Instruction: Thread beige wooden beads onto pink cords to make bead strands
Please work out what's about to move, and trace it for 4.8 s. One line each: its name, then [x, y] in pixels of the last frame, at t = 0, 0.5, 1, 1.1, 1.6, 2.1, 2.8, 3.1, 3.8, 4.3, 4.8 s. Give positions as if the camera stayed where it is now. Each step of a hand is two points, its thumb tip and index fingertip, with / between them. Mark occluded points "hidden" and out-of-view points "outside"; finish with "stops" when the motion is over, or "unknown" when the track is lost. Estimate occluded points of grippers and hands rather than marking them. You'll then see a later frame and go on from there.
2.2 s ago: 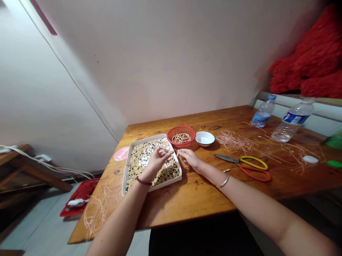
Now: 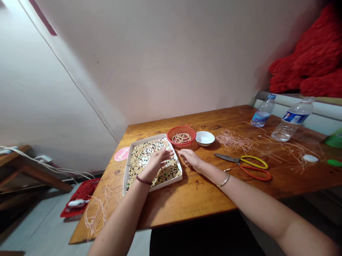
left hand: [167, 148]/[172, 151] [169, 148]/[176, 153] [171, 149]/[176, 154] [171, 149]/[176, 153] [173, 150]/[178, 155] [172, 151]/[176, 151] [176, 170]/[176, 171] [173, 163]/[174, 162] [175, 159]/[174, 160] [174, 158]/[173, 164] [175, 157]/[172, 164]
right hand: [178, 151]/[181, 156] [177, 152]/[184, 159] [177, 152]/[184, 160] [177, 152]/[184, 159] [178, 153]/[182, 158] [178, 155]/[178, 156] [176, 155]/[182, 158] [176, 158]/[181, 160] stops

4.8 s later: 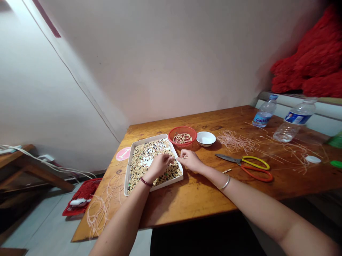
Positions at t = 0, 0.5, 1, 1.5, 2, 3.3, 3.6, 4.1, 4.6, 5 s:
left hand: [176, 157]/[173, 164] [176, 157]/[174, 164] [176, 157]/[173, 164] [178, 158]/[178, 159] [176, 158]/[176, 154] stops
right hand: [177, 158]/[183, 159] [176, 158]/[182, 159] [175, 160]/[174, 160] [175, 158]/[181, 159] [175, 159]/[181, 160] [176, 162]/[175, 161] [177, 163]/[176, 162] [179, 157]/[180, 158] [180, 157]/[181, 158] [182, 157]/[183, 158]

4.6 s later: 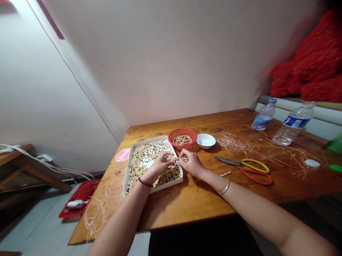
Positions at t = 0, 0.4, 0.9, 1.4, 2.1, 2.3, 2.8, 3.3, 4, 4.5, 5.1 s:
left hand: [178, 160]/[173, 156] [179, 160]/[174, 156] [179, 161]/[174, 156] [181, 164]/[177, 159] [174, 164]/[171, 164] [176, 172]/[176, 171] [175, 166]/[174, 159] [177, 165]/[173, 158] [174, 167]/[173, 159] stops

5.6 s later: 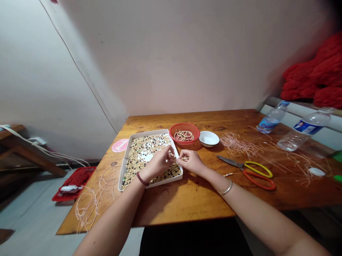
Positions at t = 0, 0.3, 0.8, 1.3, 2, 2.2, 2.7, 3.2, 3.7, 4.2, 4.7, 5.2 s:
pink cord with beige beads: [182, 159] [182, 158] [182, 159] [176, 161] [181, 160] [182, 159] [180, 160] [174, 161] [178, 154] [178, 154] [178, 153] [180, 150]
left hand: [173, 161]/[173, 157] [174, 161]/[174, 156] [175, 162]/[174, 158] [175, 163]/[174, 160] [177, 162]/[174, 156] [178, 162]/[174, 156] [177, 162]/[175, 156] [177, 162]/[174, 158] [179, 157]/[177, 154] [180, 156]/[179, 155] [178, 153]/[177, 154] [175, 150]/[174, 153]
right hand: [177, 160]/[180, 161] [177, 159]/[180, 161] [179, 160]/[180, 161] [176, 161]/[173, 163] [177, 160]/[179, 161] [177, 159]/[179, 161] [177, 161]/[178, 162] [177, 159]/[177, 160] [179, 153]/[180, 155] [178, 153]/[181, 155] [180, 148]/[179, 154] [182, 146]/[182, 150]

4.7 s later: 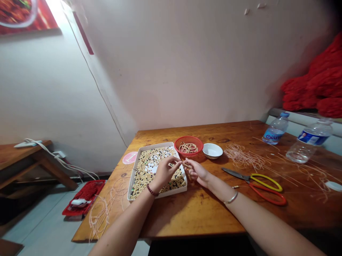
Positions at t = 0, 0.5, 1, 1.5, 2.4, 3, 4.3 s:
pink cord with beige beads: [183, 164] [185, 161] [186, 164] [183, 165] [193, 170] [186, 166] [183, 164]
right hand: [185, 159]/[184, 165] [187, 157]/[187, 161] [186, 158]/[187, 161] [184, 161]/[183, 164] [193, 151]/[191, 155] [186, 157]/[185, 168] [186, 162]/[185, 165]

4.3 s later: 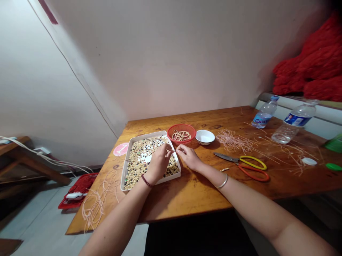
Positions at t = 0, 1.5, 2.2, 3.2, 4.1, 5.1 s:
left hand: [172, 152]/[171, 151] [174, 153]/[174, 154] [173, 153]/[175, 151] [176, 157]/[178, 155] [163, 142]/[167, 147] [166, 143]/[166, 147]
right hand: [178, 151]/[177, 154] [178, 147]/[177, 155] [180, 145]/[178, 153] [180, 144]/[174, 152] [177, 147]/[180, 154] [177, 150]/[179, 153]

